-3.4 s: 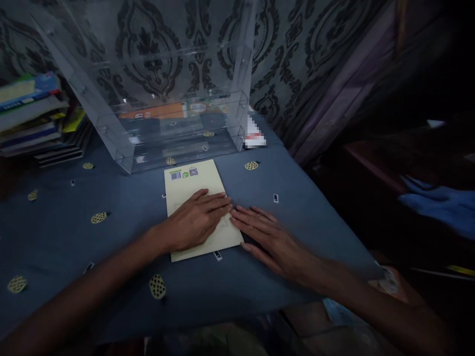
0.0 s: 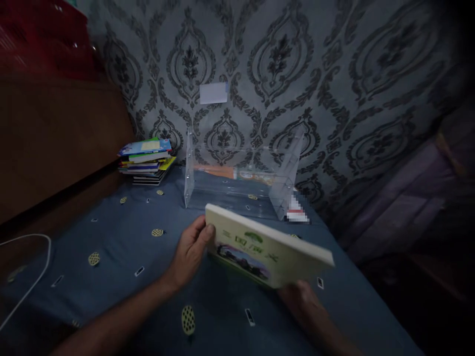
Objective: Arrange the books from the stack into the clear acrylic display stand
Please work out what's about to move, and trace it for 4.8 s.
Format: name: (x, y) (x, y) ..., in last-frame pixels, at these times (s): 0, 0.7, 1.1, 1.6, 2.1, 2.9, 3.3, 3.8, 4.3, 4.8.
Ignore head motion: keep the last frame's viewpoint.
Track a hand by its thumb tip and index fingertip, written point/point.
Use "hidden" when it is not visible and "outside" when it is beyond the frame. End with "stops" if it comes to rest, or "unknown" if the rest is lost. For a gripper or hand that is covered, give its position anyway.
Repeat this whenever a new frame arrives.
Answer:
cream and green paperback book: (256, 251) (220, 250) (224, 249) stops
left hand: (214, 222)/(220, 229) (209, 218)/(203, 225) (209, 222)/(208, 216) (203, 222)/(208, 219) (204, 223)/(211, 216) (208, 224)/(216, 216) (235, 225)/(246, 222) (235, 223)/(247, 223) (239, 226)/(247, 225) (237, 239)/(247, 240)

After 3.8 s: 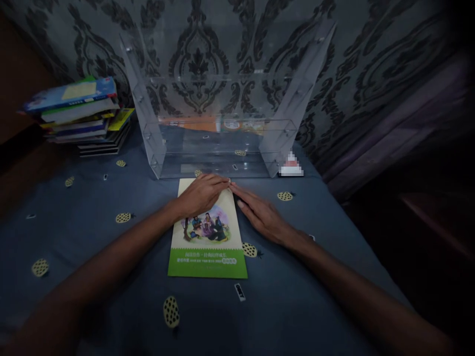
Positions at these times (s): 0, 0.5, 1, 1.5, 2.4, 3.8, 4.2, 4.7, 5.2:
left hand: (219, 191)/(233, 188) (224, 195)/(233, 190) (222, 210)/(234, 208) (220, 224)/(235, 219) (219, 239)/(237, 239) (230, 306)/(242, 276) (237, 311)/(242, 281) (232, 310)/(238, 284) (221, 313)/(227, 283)
right hand: (237, 205)/(226, 186) (239, 223)/(224, 205) (239, 233)/(225, 220) (240, 246)/(224, 236) (244, 271)/(232, 268) (257, 301)/(244, 304) (256, 294)/(240, 295) (256, 294)/(238, 293) (250, 298)/(233, 294)

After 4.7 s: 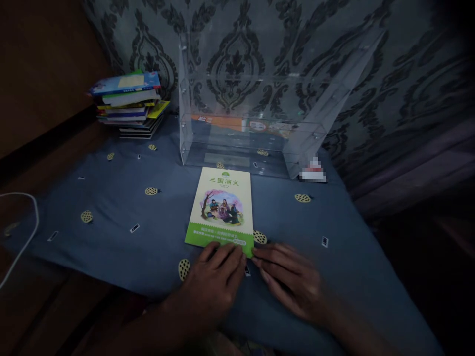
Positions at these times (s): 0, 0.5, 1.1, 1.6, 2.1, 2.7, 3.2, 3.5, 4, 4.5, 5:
cream and green paperback book: (223, 206) (223, 206) (223, 206) (223, 206) (223, 206) (223, 206) (223, 206) (223, 206) (223, 206) (223, 206) (199, 213)
left hand: (240, 276)/(247, 258) (229, 277)/(238, 257) (212, 275)/(219, 255) (195, 264)/(202, 246) (186, 264)/(199, 252) (190, 241)/(198, 236) (195, 223)/(202, 223) (199, 203)/(207, 202) (205, 182)/(212, 181) (209, 180)/(215, 176) (238, 219)/(235, 196)
right hand: (264, 267)/(248, 263) (257, 270)/(243, 264) (254, 273)/(237, 263) (236, 270)/(217, 256) (195, 256)/(183, 236) (192, 236)/(185, 219) (196, 212)/(188, 202) (201, 193)/(193, 187) (208, 177)/(202, 172) (232, 190)/(228, 177) (255, 196)/(246, 202)

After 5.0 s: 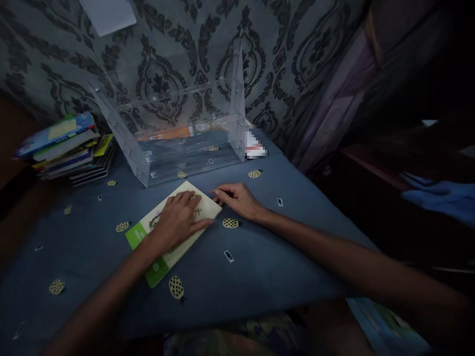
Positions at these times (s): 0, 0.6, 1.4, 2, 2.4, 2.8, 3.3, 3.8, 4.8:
left hand: (209, 217)/(201, 198) (210, 219)/(208, 206) (206, 213)/(206, 210) (213, 222)/(205, 204) (203, 210)/(196, 195) (204, 211)/(195, 192) (195, 255)/(197, 219) (184, 274)/(190, 245) (180, 268)/(189, 246)
right hand: (214, 192)/(210, 199) (214, 190)/(212, 201) (216, 187)/(208, 195) (208, 201)/(212, 212) (207, 195)/(200, 195) (209, 193)/(202, 193) (203, 207)/(199, 195) (197, 220)/(190, 210) (186, 266)/(178, 228)

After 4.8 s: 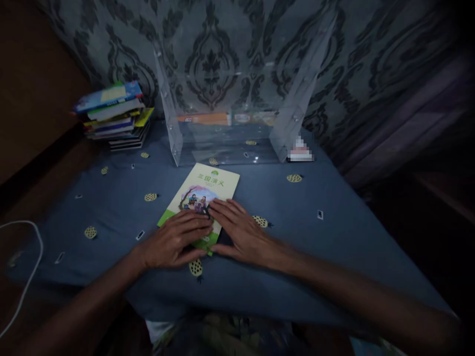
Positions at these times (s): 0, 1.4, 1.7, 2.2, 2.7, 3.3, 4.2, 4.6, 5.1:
cream and green paperback book: (203, 204) (213, 208) (212, 206) (214, 205) (248, 138) (232, 202) (210, 219) (211, 216) (210, 214)
left hand: (205, 249)/(217, 231) (210, 184)/(201, 179) (208, 185)/(200, 178) (208, 186)/(200, 177) (230, 151)/(222, 138) (211, 212)/(230, 203) (226, 192)/(226, 181) (253, 221)/(250, 197) (249, 212)/(248, 206)
right hand: (208, 249)/(205, 211) (232, 208)/(232, 183) (237, 200)/(239, 177) (243, 189)/(251, 170) (300, 139)/(277, 132) (259, 228)/(243, 217) (267, 183)/(255, 181) (269, 182)/(256, 180) (273, 178)/(263, 188)

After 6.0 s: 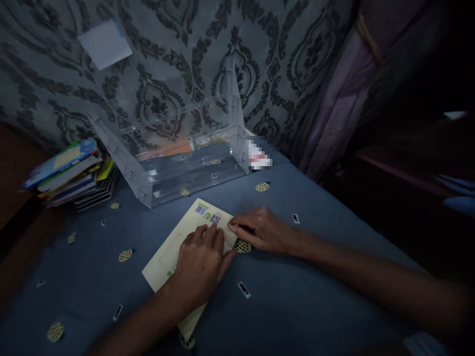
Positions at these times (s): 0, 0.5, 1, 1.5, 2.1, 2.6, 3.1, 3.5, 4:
cream and green paperback book: (190, 258) (194, 243) (194, 239) (192, 242) stops
left hand: (231, 248)/(223, 230) (214, 229)/(206, 212) (210, 226)/(205, 211) (224, 257)/(221, 239) (225, 284)/(228, 267) (223, 294)/(225, 268) (179, 227)/(177, 208) (177, 224)/(176, 207) (176, 223)/(175, 207)
right hand: (232, 227)/(229, 231) (213, 216)/(203, 207) (205, 206)/(198, 197) (210, 220)/(201, 207) (226, 263)/(209, 246) (226, 279)/(210, 247) (225, 277)/(208, 243) (182, 234)/(178, 217) (201, 231)/(198, 207)

